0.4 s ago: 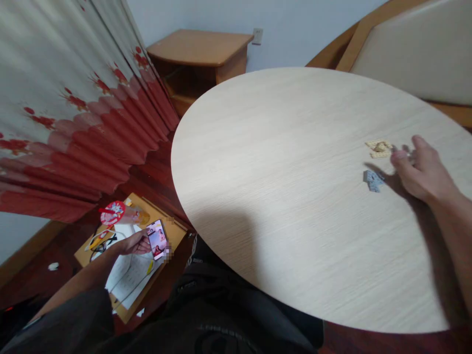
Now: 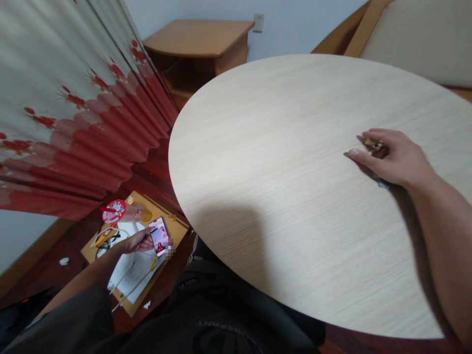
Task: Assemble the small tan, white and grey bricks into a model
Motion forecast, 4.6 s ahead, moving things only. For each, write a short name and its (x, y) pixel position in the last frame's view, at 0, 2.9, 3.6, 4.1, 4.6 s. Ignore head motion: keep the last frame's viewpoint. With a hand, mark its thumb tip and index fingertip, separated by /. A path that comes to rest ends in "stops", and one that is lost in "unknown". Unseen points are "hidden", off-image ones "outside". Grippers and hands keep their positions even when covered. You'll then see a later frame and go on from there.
pile of tan, white and grey bricks: (376, 150) (350, 152) (346, 158) stops
left hand: (158, 228)/(151, 240) (156, 244)/(148, 247) stops
right hand: (349, 149)/(355, 139) (349, 149)/(349, 149) (349, 147)/(359, 156) (348, 148)/(358, 156) (351, 146)/(364, 158)

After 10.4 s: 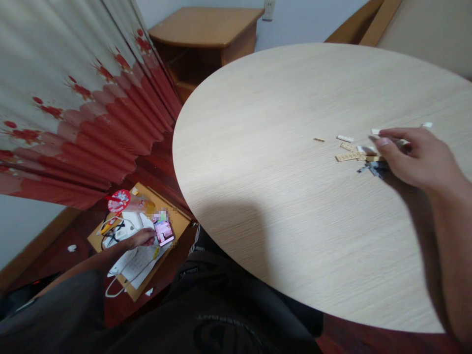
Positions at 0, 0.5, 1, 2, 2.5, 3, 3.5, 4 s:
pile of tan, white and grey bricks: (363, 156) (363, 156) (363, 156) (363, 156) (363, 156) (353, 153) (331, 134) (310, 136)
right hand: (374, 143)/(375, 135) (378, 138)/(373, 135) (377, 137)/(372, 136) (375, 138)/(370, 137) (378, 136)/(370, 135) (359, 148)/(363, 131) (307, 140)/(319, 119) (295, 136)/(297, 136)

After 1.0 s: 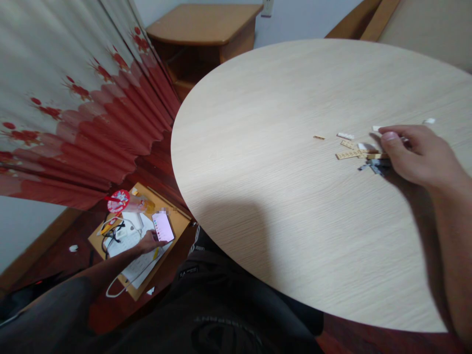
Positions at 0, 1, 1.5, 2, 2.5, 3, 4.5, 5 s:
pile of tan, white and grey bricks: (364, 154) (364, 154) (364, 154) (354, 151) (332, 132) (310, 134) (292, 136) (291, 136)
right hand: (379, 134)/(373, 133) (376, 135)/(371, 134) (379, 133)/(371, 132) (360, 146)/(364, 128) (307, 137)/(319, 116) (295, 133)/(297, 134) (294, 112)/(287, 125) (293, 111)/(284, 123)

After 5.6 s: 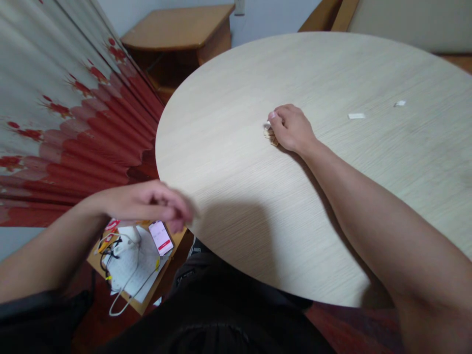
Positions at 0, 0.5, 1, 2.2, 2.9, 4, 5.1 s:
pile of tan, white and grey bricks: (271, 134) (269, 128) (276, 127) (278, 122) (280, 125) (242, 91) (231, 95)
left hand: (183, 217)/(191, 220) (276, 146)/(280, 107) (280, 133)/(282, 102) (286, 152)/(286, 108) (287, 150)/(292, 106) (246, 93)/(246, 97) (282, 129)/(276, 135)
right hand: (265, 115)/(265, 123) (267, 119)/(269, 119) (274, 102)/(273, 102) (285, 102)/(271, 114) (305, 91)/(292, 97) (329, 102)/(310, 114) (304, 125)/(307, 137)

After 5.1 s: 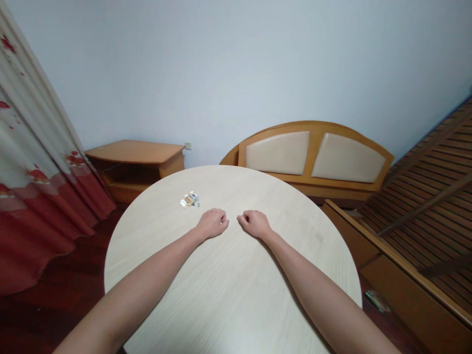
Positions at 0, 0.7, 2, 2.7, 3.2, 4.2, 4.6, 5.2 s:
pile of tan, white and grey bricks: (190, 200) (190, 200) (230, 196) stops
small grey brick: hidden hidden hidden hidden hidden (240, 213) (238, 214) (256, 194)
left hand: (227, 220)/(224, 224) (227, 220)/(223, 224) (232, 198)/(230, 193) (225, 207)/(226, 204) (228, 213)/(228, 207) (223, 214)/(224, 215) stops
right hand: (239, 216)/(243, 223) (238, 216)/(244, 225) (237, 215)/(242, 223) (240, 213)/(238, 211) (239, 213)/(237, 210) (243, 214)/(240, 212) (241, 216)/(238, 216) (244, 212)/(242, 207)

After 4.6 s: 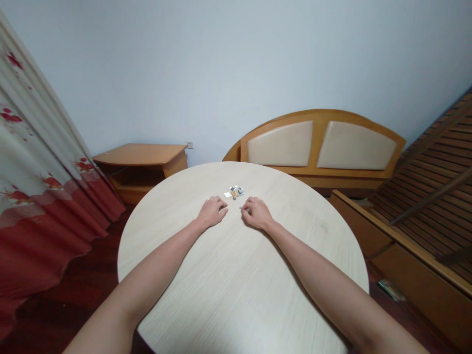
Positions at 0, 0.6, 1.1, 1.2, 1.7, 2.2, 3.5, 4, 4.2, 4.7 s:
small grey brick: (241, 208) (259, 189) (244, 192) (243, 193) hidden hidden hidden hidden hidden hidden
small pale brick: hidden hidden hidden hidden (245, 198) (249, 201) (234, 205) stops
right hand: (244, 210)/(242, 211) (247, 207)/(245, 202) (247, 196)/(246, 191) (246, 197)/(244, 191) (248, 206)/(245, 197) (255, 206)/(248, 200) (233, 206)/(232, 207) stops

